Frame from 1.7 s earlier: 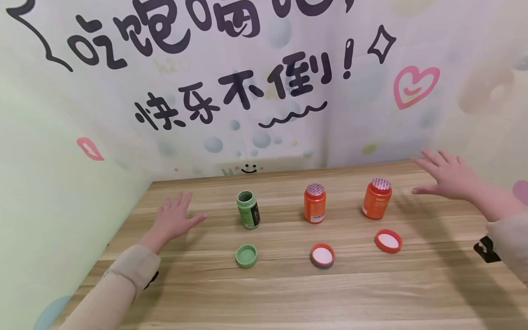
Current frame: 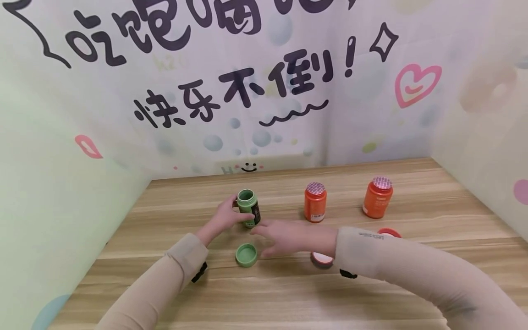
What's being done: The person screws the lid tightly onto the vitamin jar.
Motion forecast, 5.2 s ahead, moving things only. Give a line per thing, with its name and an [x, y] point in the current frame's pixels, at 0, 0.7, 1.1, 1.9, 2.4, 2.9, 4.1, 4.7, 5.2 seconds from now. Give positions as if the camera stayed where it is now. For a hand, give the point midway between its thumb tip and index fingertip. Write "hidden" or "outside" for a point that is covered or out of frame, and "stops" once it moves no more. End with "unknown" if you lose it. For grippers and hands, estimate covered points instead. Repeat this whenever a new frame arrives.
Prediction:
green jar with black label: [248, 209] [249, 210] [249, 210] [250, 209] [250, 210] [250, 210] [260, 223] stops
green lid: [246, 255] [244, 259] [247, 261] [269, 240] [273, 238] [279, 230] [264, 194] [256, 205] [256, 206]
left hand: [249, 205] [249, 205] [249, 206] [250, 216] [250, 217] [251, 218] [261, 230] stops
right hand: [255, 245] [243, 263] [244, 265] [265, 242] [270, 240] [275, 231] [263, 196] [258, 211] [256, 209]

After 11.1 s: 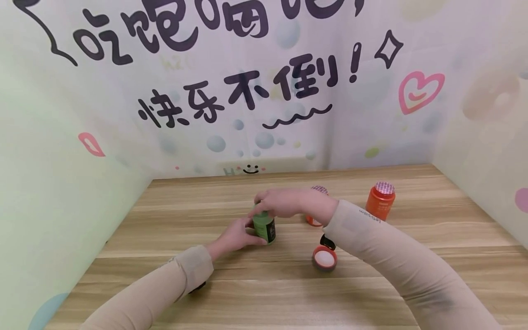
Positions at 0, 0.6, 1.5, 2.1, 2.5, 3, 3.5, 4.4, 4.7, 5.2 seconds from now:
right hand: [260, 218] [258, 215] [262, 215] [257, 215] [262, 216] [260, 215] [258, 216] [258, 214] [259, 214] [272, 206]

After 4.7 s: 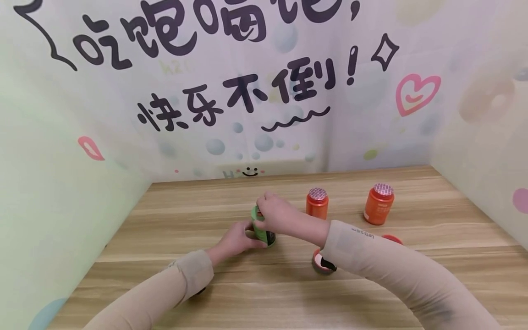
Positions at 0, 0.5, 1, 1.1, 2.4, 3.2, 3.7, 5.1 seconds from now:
green jar with black label: [264, 233] [264, 225] [253, 212] stops
green lid: [257, 214] [260, 208] [249, 194] stops
gray and red lid: [321, 262] [321, 262] [321, 262] [321, 262] [323, 259] [350, 249] [358, 252] [356, 251]
left hand: [266, 235] [265, 231] [253, 217] [251, 216] [235, 195] [251, 186] [275, 202] [313, 207]
right hand: [258, 216] [271, 208] [311, 243] [316, 248] [320, 261] [344, 251] [354, 254] [355, 256]

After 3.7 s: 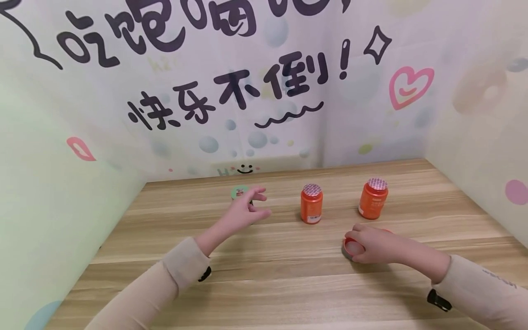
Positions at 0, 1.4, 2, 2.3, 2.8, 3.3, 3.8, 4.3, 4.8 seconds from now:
orange foil-sealed vitamin jar: [311, 204] [311, 203] [310, 203] [310, 205] [299, 218] [302, 232] stops
gray and red lid: [352, 247] [351, 247] [350, 247] [351, 247] [350, 247] [350, 247] [350, 247] [351, 246] [347, 235]
left hand: [268, 200] [307, 204] [312, 208] [312, 210] [302, 225] [298, 240] [304, 235] stops
right hand: [348, 250] [349, 252] [349, 252] [349, 253] [349, 252] [348, 252] [348, 252] [346, 251] [341, 237]

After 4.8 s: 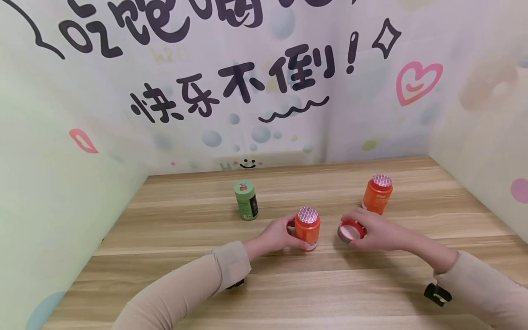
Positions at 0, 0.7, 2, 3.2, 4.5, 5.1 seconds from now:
gray and red lid: [351, 232] [340, 216] [322, 208] [308, 214] stops
right hand: [345, 233] [334, 215] [315, 210] [303, 221] stops

